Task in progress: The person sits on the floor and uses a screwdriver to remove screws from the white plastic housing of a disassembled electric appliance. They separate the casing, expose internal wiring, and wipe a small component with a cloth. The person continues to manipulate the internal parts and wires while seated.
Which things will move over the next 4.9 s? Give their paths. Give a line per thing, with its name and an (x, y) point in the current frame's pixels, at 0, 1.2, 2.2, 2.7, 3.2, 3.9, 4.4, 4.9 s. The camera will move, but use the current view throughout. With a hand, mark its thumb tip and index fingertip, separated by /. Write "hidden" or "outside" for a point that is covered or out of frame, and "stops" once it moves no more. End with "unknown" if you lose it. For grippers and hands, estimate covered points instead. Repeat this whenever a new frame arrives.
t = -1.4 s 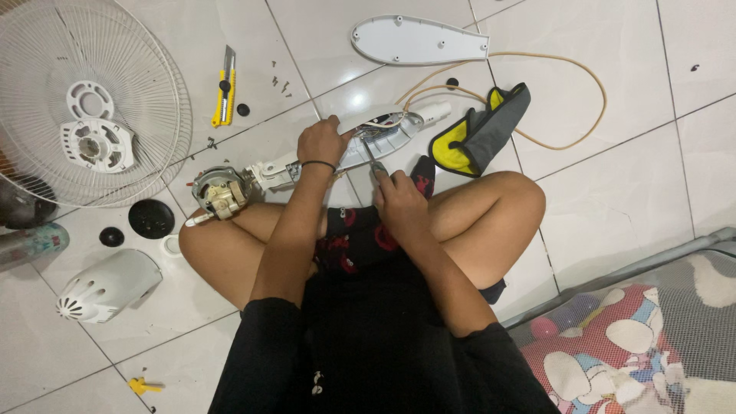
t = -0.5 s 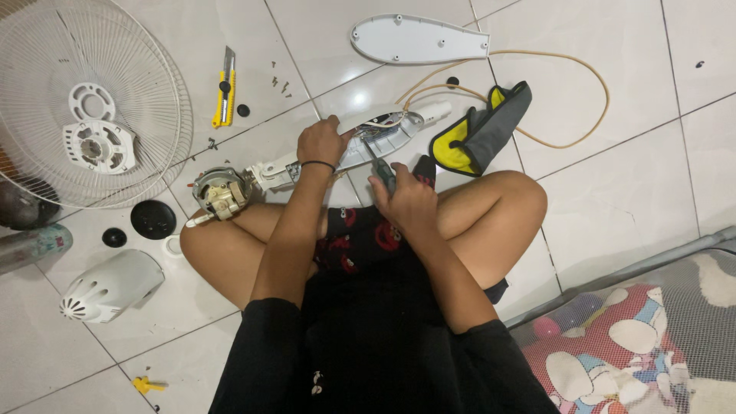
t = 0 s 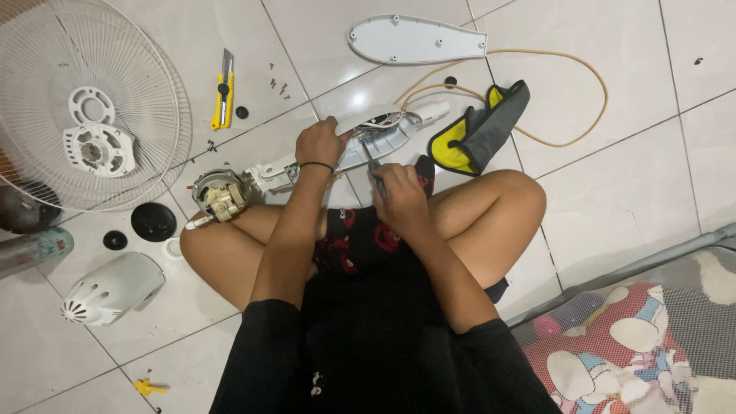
green-handled screwdriver: (375, 168) (380, 166) (380, 164) (381, 163) (384, 165) (390, 163) stops
right hand: (375, 190)/(376, 170) (388, 191)/(388, 172) (385, 191)/(390, 173) (380, 190)/(396, 163) (383, 187)/(401, 164) (398, 180)/(412, 174) stops

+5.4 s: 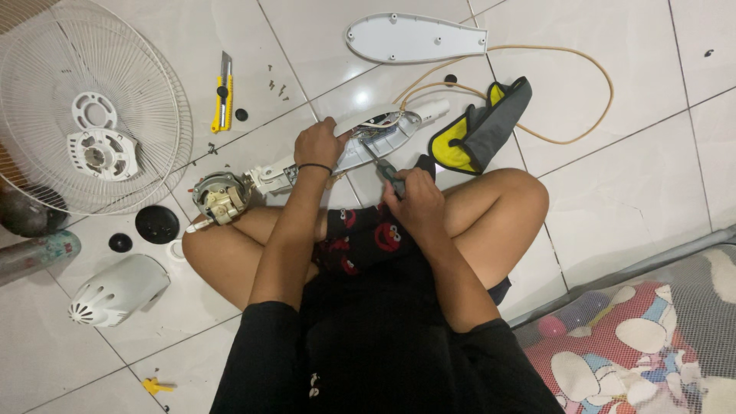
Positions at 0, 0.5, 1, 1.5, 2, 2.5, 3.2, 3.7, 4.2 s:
green-handled screwdriver: (383, 164) (383, 165) (382, 164) (403, 165) (404, 161) (412, 146) (419, 143) (443, 148) (435, 150)
left hand: (355, 131)/(333, 132) (356, 131)/(333, 132) (355, 131)/(333, 133) (360, 138)/(335, 132) (357, 147)/(353, 125) (284, 112)/(281, 104) (279, 91)/(271, 77) outside (388, 161)/(386, 117)
right hand: (389, 182)/(400, 176) (387, 190)/(392, 178) (389, 189)/(393, 181) (419, 182)/(435, 175) (424, 173)/(439, 165) (431, 162)/(447, 155) (437, 161)/(453, 155) (456, 167)/(470, 163) (442, 164)/(455, 157)

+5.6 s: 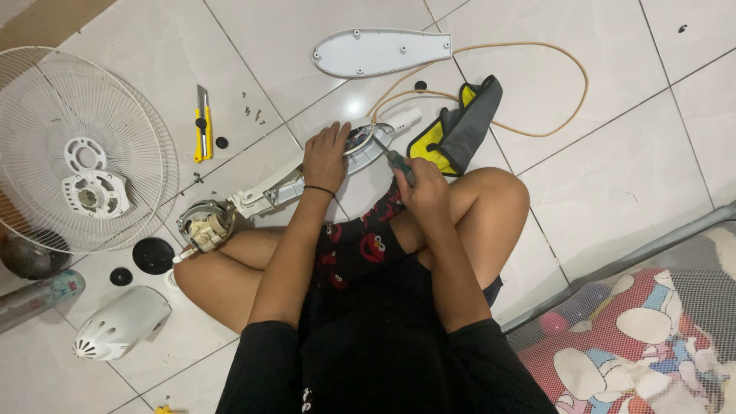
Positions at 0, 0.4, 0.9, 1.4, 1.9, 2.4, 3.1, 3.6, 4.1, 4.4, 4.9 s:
right hand: (395, 167)/(406, 160) (404, 183)/(396, 166) (391, 165)/(409, 166) (393, 169)/(413, 146) (401, 172)/(403, 158) (401, 170)/(406, 155) (402, 170)/(410, 151) (398, 168)/(411, 148) (398, 162)/(417, 144) (394, 172)/(401, 154) (398, 165)/(421, 139)

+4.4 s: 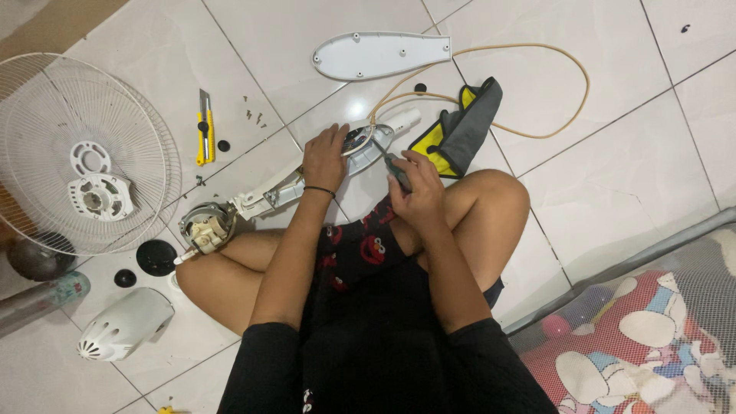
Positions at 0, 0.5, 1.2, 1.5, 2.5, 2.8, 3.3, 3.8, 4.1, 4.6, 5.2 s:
green-handled screwdriver: (390, 160) (393, 159) (395, 156) (396, 157) (394, 155) (394, 155) (391, 156) (394, 156) (393, 156) (406, 165) (396, 160)
left hand: (344, 149)/(350, 114) (344, 147)/(350, 114) (346, 149)/(350, 114) (345, 148)/(350, 114) (344, 149)/(350, 114) (345, 149)/(350, 114) (345, 149)/(349, 115) (345, 149)/(350, 114) (346, 149)/(350, 114) (355, 158)/(348, 115) (302, 144)/(300, 135)
right hand: (392, 175)/(399, 157) (396, 168)/(419, 142) (398, 162)/(416, 150) (402, 166)/(416, 156) (403, 168)/(409, 155) (404, 170)/(410, 156) (402, 175)/(404, 162) (400, 162)/(420, 147) (403, 172)/(408, 162) (426, 170)/(441, 162) (416, 164)/(433, 154)

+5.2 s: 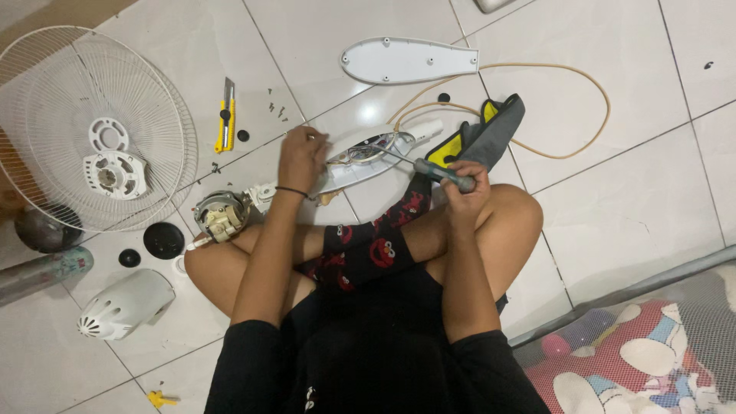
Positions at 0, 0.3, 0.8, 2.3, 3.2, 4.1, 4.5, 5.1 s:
green-handled screwdriver: (422, 166) (436, 158) (431, 158) hidden (481, 169) stops
small wired switch assembly: hidden hidden hidden hidden (371, 161) (372, 167) (380, 179) (363, 211)
left hand: (329, 142)/(329, 132) (286, 134)/(281, 133) (280, 131)/(269, 127) (368, 153)/(351, 147) (359, 156)/(361, 162) (372, 166)/(353, 146) (377, 180)/(355, 150) (351, 212)/(339, 187)
right hand: (442, 172)/(460, 164) (454, 165)/(473, 160) (448, 163)/(466, 158) (489, 128)/(517, 117) (371, 161)/(372, 139) (380, 157)/(368, 137) (370, 181)/(369, 162) (376, 218)/(370, 202)

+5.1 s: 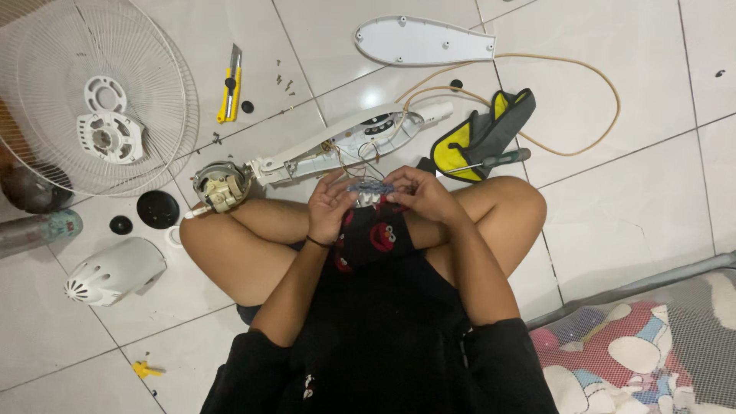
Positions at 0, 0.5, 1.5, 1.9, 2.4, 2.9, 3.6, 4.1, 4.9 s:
grey and yellow cloth: (484, 136) (484, 136) (487, 135) (407, 162) (381, 173) (384, 168) (390, 166) (385, 174) (381, 170)
small wired switch assembly: (370, 190) (339, 187) (329, 178) (335, 182) (332, 186) (333, 185) (330, 182) (329, 180) (323, 179)
left hand: (358, 189)/(347, 164) (339, 184)/(337, 169) (322, 167)/(323, 147) (333, 184)/(324, 155) (341, 190)/(332, 159) (340, 190)/(333, 162) (327, 184)/(315, 157) (334, 188)/(329, 160) (329, 188)/(320, 161)
right hand: (383, 197)/(378, 181) (395, 171)/(396, 165) (528, 122)/(518, 119) (403, 182)/(402, 169) (345, 207)/(341, 190) (352, 210)/(355, 202) (387, 194)/(381, 187) (348, 214)/(336, 195) (348, 210)/(334, 194)

